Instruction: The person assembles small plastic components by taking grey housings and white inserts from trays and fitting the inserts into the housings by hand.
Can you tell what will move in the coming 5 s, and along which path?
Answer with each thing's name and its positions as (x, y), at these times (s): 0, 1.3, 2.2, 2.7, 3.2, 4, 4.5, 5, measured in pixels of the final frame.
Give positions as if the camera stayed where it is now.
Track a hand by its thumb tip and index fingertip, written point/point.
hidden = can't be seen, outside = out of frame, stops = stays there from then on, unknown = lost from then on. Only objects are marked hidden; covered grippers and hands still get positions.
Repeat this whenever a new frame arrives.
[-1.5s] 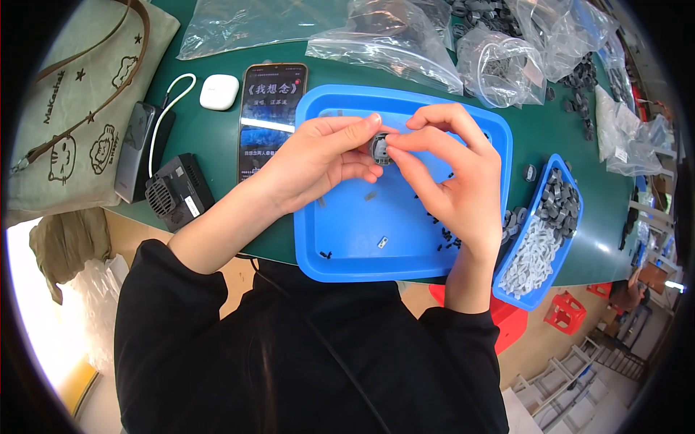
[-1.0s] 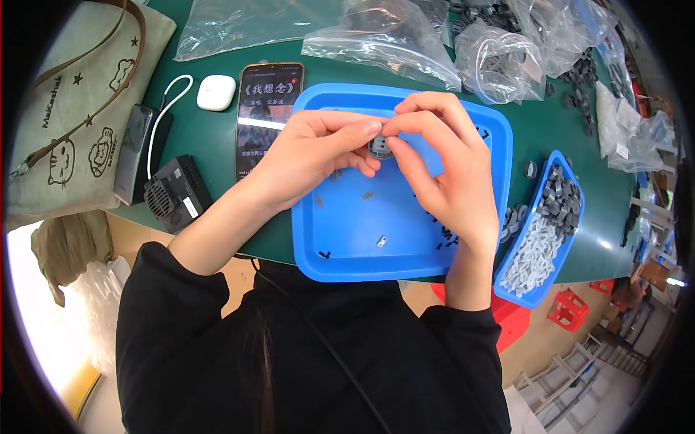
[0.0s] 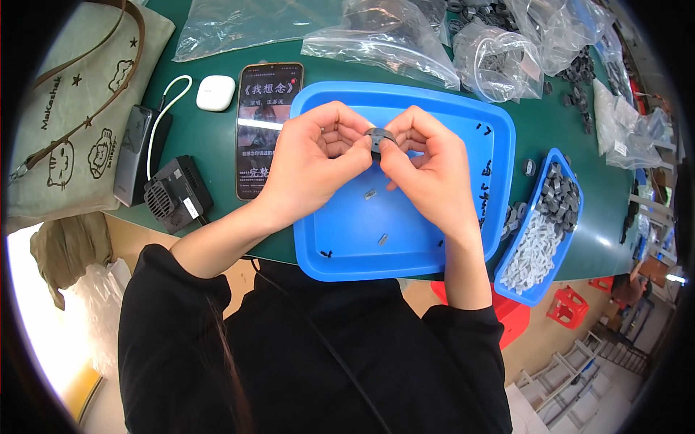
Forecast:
round grey housing with insert: (380, 142) (374, 134) (584, 220) (586, 270) (576, 279) hidden hidden hidden
left hand: (369, 145)/(370, 135) (357, 143)/(361, 129) (365, 157)/(375, 150) (365, 157)/(374, 152) (365, 157)/(374, 152) (363, 159)/(372, 154) (364, 161)/(374, 154) (364, 167)/(375, 158)
right hand: (381, 145)/(384, 144) (378, 152)/(388, 131) (581, 219)/(584, 214) (591, 272)/(598, 279) (581, 272)/(592, 279) (570, 244)/(580, 216) (549, 257)/(552, 253) (583, 128)/(572, 131)

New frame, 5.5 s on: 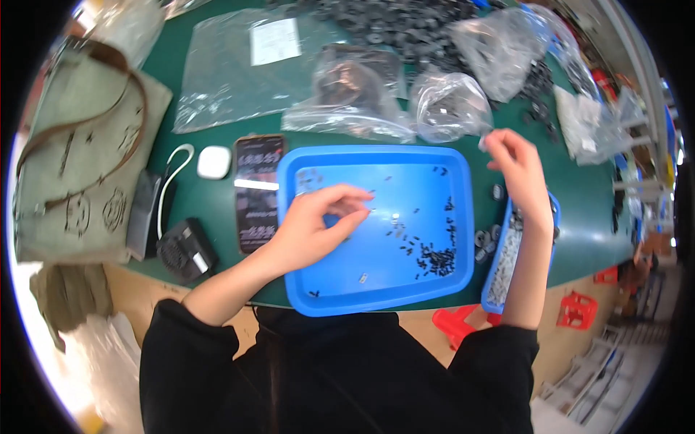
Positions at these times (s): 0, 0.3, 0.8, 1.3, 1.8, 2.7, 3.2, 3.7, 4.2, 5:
round grey plastic housing: hidden (345, 182) (356, 185) (346, 188) (348, 188) (347, 173) (346, 184) (346, 187) (340, 199) (353, 199)
small white plastic insert: (483, 143) (364, 180) (373, 173) (357, 178) (371, 178) (364, 187) (364, 188) (368, 191) (355, 196) hidden
left hand: (358, 220)/(369, 199) (356, 199)/(359, 163) (345, 185)/(354, 171) (337, 193)/(350, 175) (350, 206)/(354, 165) (339, 188)/(348, 151) (328, 165)/(358, 168) (330, 164)/(361, 170) (329, 167)/(350, 199) (344, 185)/(365, 195)
right hand: (486, 142)/(484, 148) (373, 169)/(358, 184) (383, 170)/(373, 171) (369, 187)/(366, 175) (375, 186)/(373, 167) (366, 200)/(369, 178) (371, 200)/(365, 176) (373, 195)/(371, 176) (368, 196)/(364, 185) (352, 202)/(357, 180)

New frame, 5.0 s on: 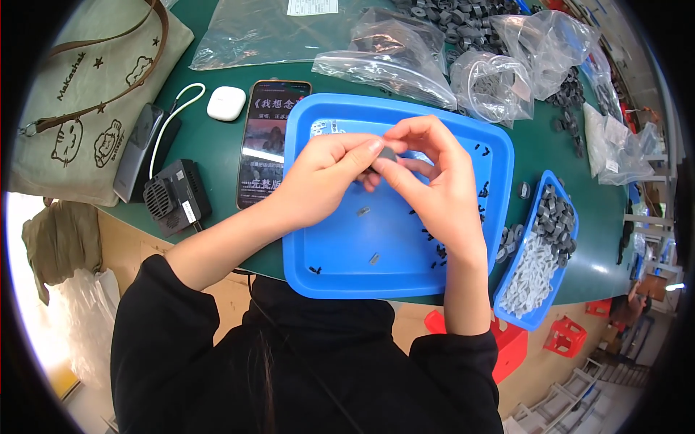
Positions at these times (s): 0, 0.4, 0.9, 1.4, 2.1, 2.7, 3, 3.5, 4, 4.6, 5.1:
round grey plastic housing: (384, 157) (392, 146) (392, 154) (397, 156) (395, 158) (392, 164) (392, 166) (389, 153) (390, 155) (389, 171) (395, 175)
left hand: (378, 138)/(396, 158) (380, 141)/(404, 140) (380, 154)/(385, 143) (380, 155)/(387, 144) (379, 154)/(384, 150) (376, 157)/(380, 151) (378, 168)/(379, 157) (368, 128)/(396, 140) (375, 134)/(392, 147) (381, 152)/(390, 162) (387, 157)/(395, 167)
right hand: (383, 159)/(392, 136) (397, 144)/(402, 127) (395, 162)/(396, 149) (400, 158)/(407, 158) (394, 170)/(393, 158) (399, 170)/(398, 165) (389, 175)/(392, 168) (382, 166)/(388, 133) (388, 163)/(391, 127) (386, 174)/(393, 157) (394, 180)/(398, 159)

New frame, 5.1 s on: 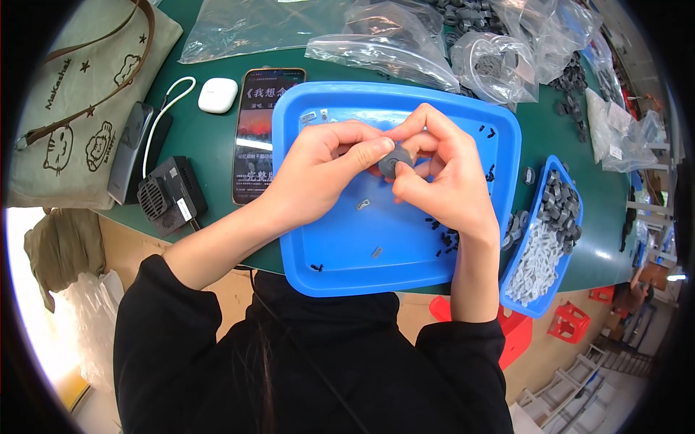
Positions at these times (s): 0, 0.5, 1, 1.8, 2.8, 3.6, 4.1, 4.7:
round grey plastic housing: (395, 163) (391, 156) (398, 160) (381, 135) hidden hidden hidden hidden
round grey plastic housing: hidden hidden hidden hidden hidden (585, 215) (549, 197) (431, 153)
left hand: (386, 144)/(395, 154) (378, 140)/(389, 146) (384, 139)/(389, 151) (354, 117)/(371, 127) (348, 119)/(366, 135) (366, 133)/(380, 152) (387, 152)/(394, 159) (373, 130)/(386, 121)
right hand: (394, 168)/(397, 145) (385, 165)/(382, 129) (399, 160)/(392, 128) (379, 149)/(385, 127) (593, 171)/(592, 175) (594, 195)/(585, 203) (568, 245)/(568, 249) (430, 139)/(416, 126)

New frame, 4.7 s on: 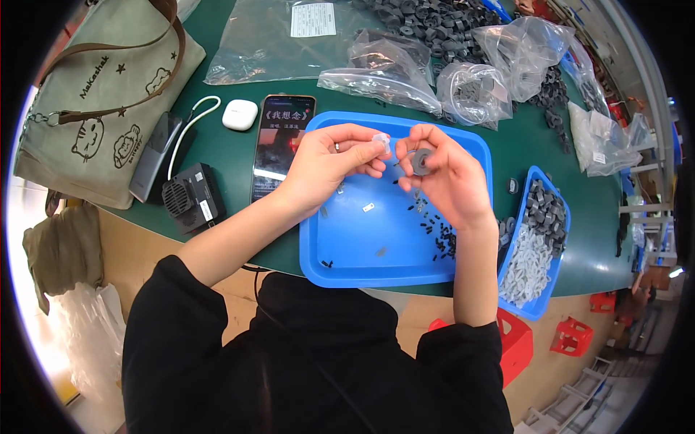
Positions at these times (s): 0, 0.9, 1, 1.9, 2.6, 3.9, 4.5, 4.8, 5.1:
round grey plastic housing: (422, 162) (398, 159) (396, 159) (383, 150) (396, 161) (389, 143) (391, 148) (399, 156) (399, 157)
small white plastic insert: (381, 142) (399, 143) (400, 141) (401, 150) (406, 188) (410, 145) (419, 143) (426, 145) (403, 154)
left hand: (375, 144)/(386, 138) (383, 158)/(397, 139) (385, 164)/(399, 137) (388, 167)/(382, 129) (391, 176)/(396, 143) (385, 157)/(389, 123) (385, 162)/(390, 128) (389, 159)/(410, 140) (387, 157)/(406, 139)
right hand: (421, 150)/(410, 140) (409, 152)/(403, 130) (411, 150)/(408, 131) (407, 164)/(404, 138) (421, 163)/(422, 154) (419, 159)/(408, 137) (425, 149)/(422, 138) (429, 152)/(430, 138) (416, 162)/(421, 150)

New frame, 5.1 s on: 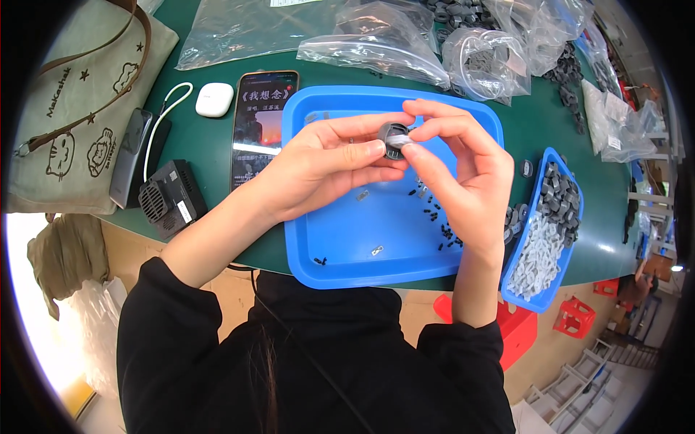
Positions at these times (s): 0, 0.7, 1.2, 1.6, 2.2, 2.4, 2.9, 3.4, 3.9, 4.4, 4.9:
round grey plastic housing: (394, 141) (393, 150) (378, 135) (392, 150) (392, 164) (388, 160) (402, 177) (391, 175) (406, 178) (402, 177) (393, 186)
small white plastic insert: (399, 140) (398, 152) (380, 134) (390, 148) (393, 164) (388, 158) (401, 177) (391, 173) (405, 177) (400, 175) hidden
left hand: (378, 144)/(404, 117) (385, 155)/(405, 135) (364, 134)/(377, 122) (377, 150)/(377, 142) (379, 168)/(376, 161) (375, 160)/(374, 155) (381, 173)/(386, 171) (377, 181)/(375, 171) (382, 173)/(388, 172) (383, 177)/(383, 167) (383, 191)/(378, 181)
right hand: (415, 150)/(421, 135) (406, 159)/(414, 145) (387, 147)/(393, 136) (398, 151)/(395, 138) (389, 176)/(393, 154) (393, 174)/(393, 149) (402, 190)/(400, 158) (391, 185)/(389, 158) (400, 187)/(397, 153) (410, 181)/(401, 146) (398, 195)/(399, 161)

